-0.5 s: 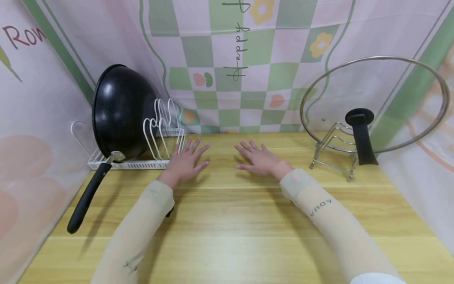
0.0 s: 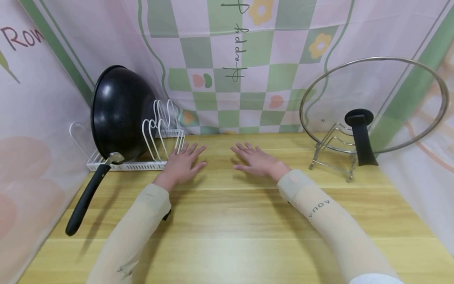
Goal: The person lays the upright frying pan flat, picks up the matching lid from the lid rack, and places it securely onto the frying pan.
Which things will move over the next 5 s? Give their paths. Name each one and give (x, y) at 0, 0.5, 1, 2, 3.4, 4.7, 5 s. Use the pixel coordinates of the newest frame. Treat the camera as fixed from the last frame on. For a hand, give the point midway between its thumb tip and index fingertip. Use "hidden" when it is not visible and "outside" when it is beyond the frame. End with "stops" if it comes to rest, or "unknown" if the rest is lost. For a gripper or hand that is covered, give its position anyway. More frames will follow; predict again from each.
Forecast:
left hand: (215, 154) (212, 154) (204, 152) (188, 147) (169, 142) (171, 134) (170, 134)

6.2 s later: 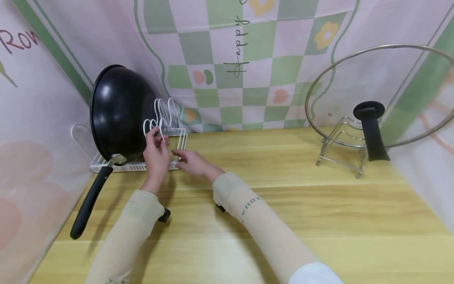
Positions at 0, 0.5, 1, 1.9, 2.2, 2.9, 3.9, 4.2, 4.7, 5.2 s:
left hand: (170, 135) (170, 134) (171, 133) (173, 134) (174, 134) (176, 135) (177, 135) (177, 136) stops
right hand: (183, 158) (183, 159) (184, 161) (185, 163) (186, 163) (187, 161) (188, 162) stops

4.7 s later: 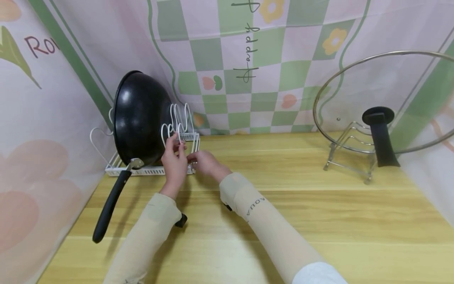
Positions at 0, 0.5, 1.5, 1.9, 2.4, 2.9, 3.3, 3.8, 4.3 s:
white wire pan rack: (151, 155) (152, 156) (154, 158) (156, 158) (156, 158) (158, 158) (159, 158) stops
black frying pan: (140, 125) (141, 125) (146, 126) (147, 126) (148, 126) (150, 127) (151, 127) (154, 127) (156, 127)
left hand: (190, 138) (191, 139) (196, 140) (197, 140) (198, 140) (200, 140) (202, 140) (205, 140) (207, 139)
right hand: (198, 163) (200, 163) (205, 165) (206, 165) (207, 165) (208, 165) (210, 165) (212, 164) (214, 163)

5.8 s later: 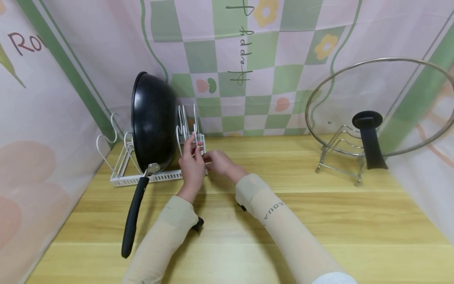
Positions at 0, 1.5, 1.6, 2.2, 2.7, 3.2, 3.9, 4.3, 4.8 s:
black frying pan: (154, 128) (158, 128) (159, 127) (160, 127) (161, 127) (163, 127) (166, 127) stops
left hand: (206, 140) (210, 137) (210, 137) (211, 136) (212, 135) (213, 135) (216, 135) stops
right hand: (212, 163) (216, 162) (216, 162) (217, 161) (219, 160) (220, 161) stops

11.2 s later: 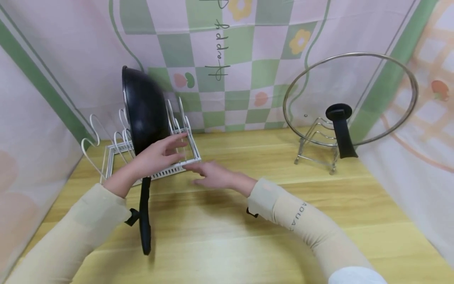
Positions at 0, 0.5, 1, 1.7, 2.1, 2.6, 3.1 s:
left hand: (195, 145) (181, 164) (150, 176) (150, 179) (161, 188) (163, 192) (162, 193)
right hand: (196, 174) (186, 183) (181, 194) (173, 203) (168, 210) (165, 217) (159, 223)

